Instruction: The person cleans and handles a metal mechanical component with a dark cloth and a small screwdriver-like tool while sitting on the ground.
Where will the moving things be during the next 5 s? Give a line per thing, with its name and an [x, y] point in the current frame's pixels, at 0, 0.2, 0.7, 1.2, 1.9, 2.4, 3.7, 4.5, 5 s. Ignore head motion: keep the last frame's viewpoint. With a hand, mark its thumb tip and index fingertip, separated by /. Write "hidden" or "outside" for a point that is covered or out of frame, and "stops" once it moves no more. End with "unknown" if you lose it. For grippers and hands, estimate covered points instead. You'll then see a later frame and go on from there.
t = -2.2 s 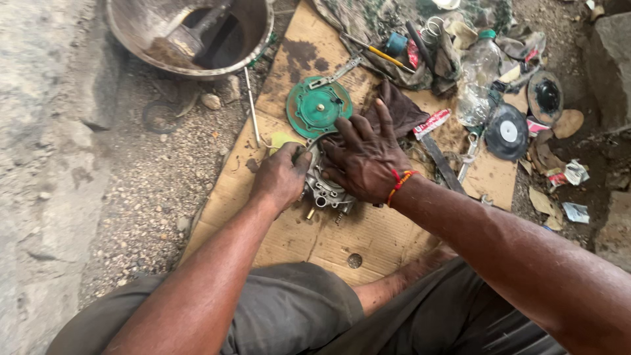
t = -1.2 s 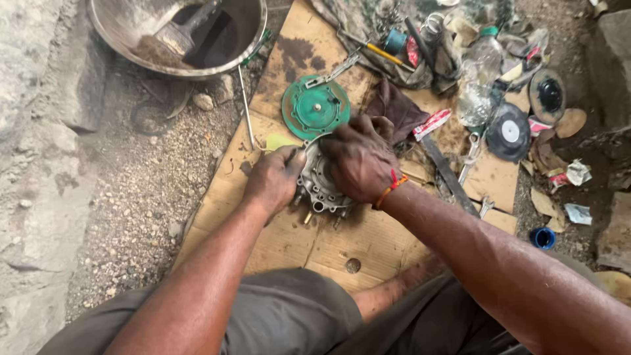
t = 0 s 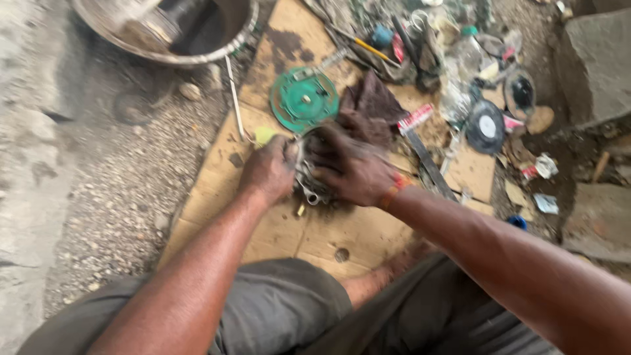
round metal housing: [315, 170] [317, 167] [318, 148] [314, 160] [323, 162] [322, 157] [316, 167] [315, 161] [312, 160]
dark brown cloth: [369, 106] [370, 102] [414, 78] [373, 97] [372, 101] [363, 99] [352, 120] [353, 106] [347, 113]
left hand: [292, 148]/[287, 152] [292, 147]/[285, 148] [285, 141]/[271, 151] [286, 145]/[280, 147] [295, 147]/[286, 148] stops
right hand: [318, 174]/[321, 126] [330, 173]/[318, 133] [435, 61]/[438, 53] [308, 148]/[304, 129] [320, 142]/[319, 129] [338, 131]/[339, 126] [326, 183]/[317, 180] [329, 154]/[314, 142] [315, 161]/[307, 151]

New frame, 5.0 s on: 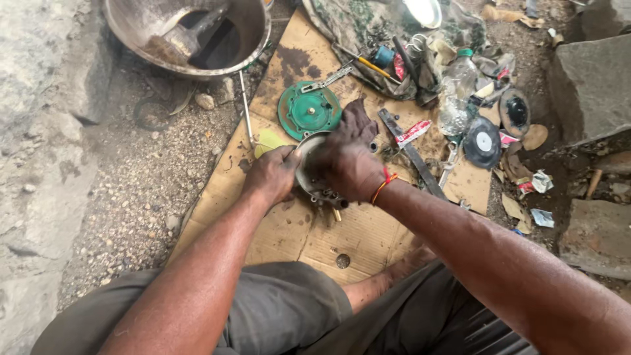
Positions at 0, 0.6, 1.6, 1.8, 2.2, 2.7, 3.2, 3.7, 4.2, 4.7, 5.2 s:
round metal housing: [318, 170] [321, 182] [318, 180] [321, 180] [329, 172] [322, 176] [318, 176] [331, 173] [328, 166] [324, 173] [341, 153]
dark brown cloth: [355, 125] [352, 118] [356, 124] [358, 127] [351, 134] [343, 145] [346, 140] [363, 125] [469, 75] [358, 144] [398, 148]
left hand: [297, 151]/[295, 153] [293, 149]/[297, 153] [295, 152]/[299, 161] [298, 151]/[299, 156] [296, 154]/[297, 160] [299, 155]/[297, 154] [299, 157]/[296, 161] [300, 160]/[296, 154] [307, 171]/[286, 159] [301, 159]/[291, 152] [301, 149]/[304, 122]
right hand: [323, 170]/[315, 160] [311, 166]/[303, 160] [325, 189]/[307, 184] [323, 194]/[306, 184] [345, 160]/[337, 156] [346, 214]/[338, 197] [333, 203]/[320, 196] [372, 119]/[360, 118] [528, 27]/[522, 41] [352, 142]/[347, 134] [396, 130]/[392, 138]

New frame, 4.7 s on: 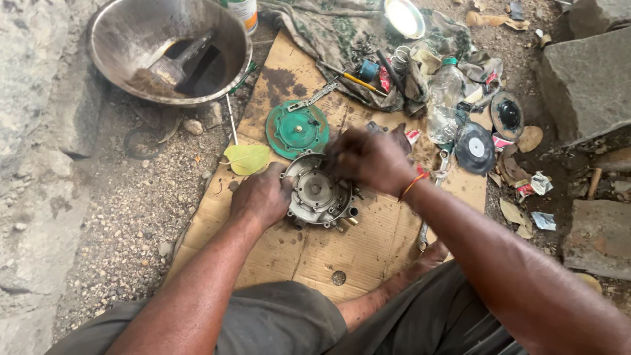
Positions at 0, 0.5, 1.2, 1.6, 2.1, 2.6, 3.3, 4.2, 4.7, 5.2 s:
round metal housing: [317, 189] [331, 170] [345, 174] [320, 176] [311, 188] [314, 189] [310, 188] [318, 179] [313, 181] [323, 181]
dark brown cloth: [347, 161] [390, 160] [363, 141] [453, 95] [373, 163] [324, 142] [315, 151] [338, 157] [352, 154] [390, 149]
left hand: [293, 178]/[283, 170] [290, 169]/[292, 141] [318, 180]/[317, 150] [296, 184]/[292, 187] [302, 215]/[268, 216] [301, 219]/[288, 178] [313, 227]/[278, 187] [320, 225]/[279, 196] [325, 225]/[280, 197] [317, 201]/[281, 192]
right hand: [341, 159]/[336, 151] [386, 143]/[384, 151] [375, 120]/[363, 119] [476, 73]/[472, 72] [364, 135]/[374, 129] [322, 150]/[329, 142] [313, 196]/[292, 175] [350, 156]/[343, 148] [327, 173]/[317, 157] [414, 102]/[407, 97]

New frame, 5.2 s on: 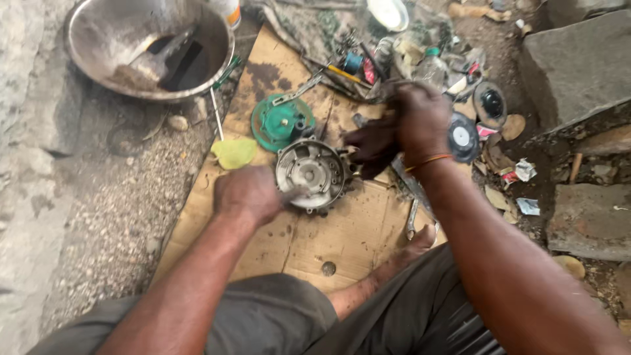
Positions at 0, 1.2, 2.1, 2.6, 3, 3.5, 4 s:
round metal housing: [311, 175] [312, 189] [324, 177] [305, 173] [304, 173] [316, 173] hidden
dark brown cloth: [377, 140] [336, 152] [338, 130] [346, 148] [349, 147] [382, 141] [307, 155]
left hand: [305, 195]/[268, 188] [286, 169]/[279, 158] [286, 172]/[274, 166] [281, 167]/[273, 162] [282, 167]/[272, 163] [281, 166]/[268, 163] [309, 157]/[296, 131]
right hand: [399, 91]/[391, 87] [315, 186]/[307, 163] [343, 129]/[333, 124] [290, 179]/[290, 172] [300, 171]/[295, 163] [392, 82]/[386, 91] [341, 124]/[285, 138]

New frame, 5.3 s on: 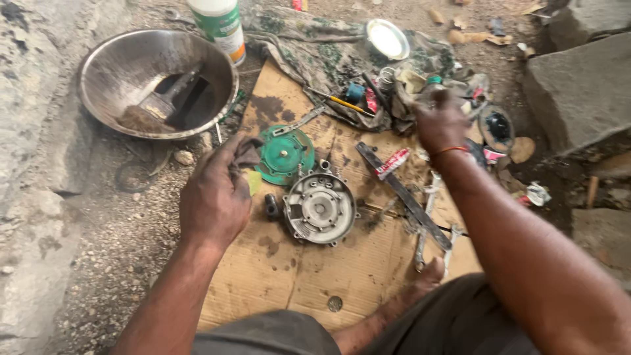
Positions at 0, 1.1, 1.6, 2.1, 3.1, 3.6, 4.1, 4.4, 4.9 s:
dark brown cloth: [246, 154] [281, 215] [281, 219] [281, 219] [283, 219] [282, 219] [273, 212] [274, 209] [270, 203]
clear plastic bottle with green cap: [430, 99] [415, 180] [386, 184] [369, 192] [397, 189] [344, 203] [438, 135] [429, 104] [434, 117]
left hand: [245, 175]/[240, 145] [303, 252]/[267, 198] [304, 255]/[268, 204] [305, 255]/[267, 200] [306, 255]/[268, 199] [305, 253]/[267, 195] [279, 232]/[258, 206] [272, 225]/[258, 206] [282, 173]/[284, 189]
right hand: [407, 104]/[427, 97] [438, 186]/[428, 161] [411, 184]/[408, 174] [399, 187]/[394, 186] [428, 179]/[424, 184] [381, 191]/[374, 197] [439, 141]/[440, 133] [427, 111]/[431, 101] [433, 117]/[435, 110]

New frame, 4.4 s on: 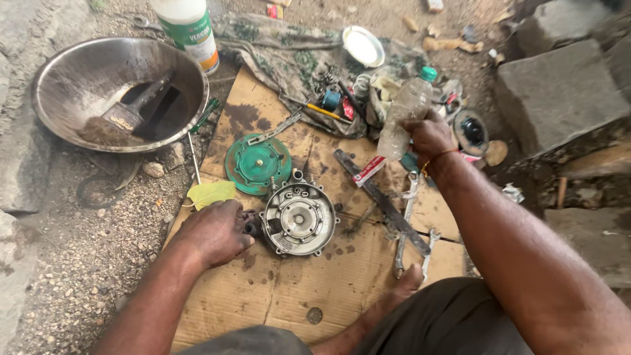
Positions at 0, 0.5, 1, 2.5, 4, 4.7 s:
round metal housing: [298, 219] [298, 219] [298, 219] [293, 209] [295, 200] [301, 214]
dark brown cloth: [250, 225] [243, 221] [218, 242] [332, 221] [336, 214] [333, 219]
clear plastic bottle with green cap: [405, 113] [409, 127] [391, 134] stops
left hand: [248, 241]/[234, 221] [254, 190]/[258, 206] [176, 181]/[202, 168] [271, 248]/[257, 207] [249, 234]/[260, 210] [291, 266]/[259, 212]
right hand: [403, 120]/[407, 110] [408, 127]/[410, 120] [287, 275]/[282, 271] [285, 231]/[288, 228] [275, 237]/[273, 232] [316, 207]/[310, 186]

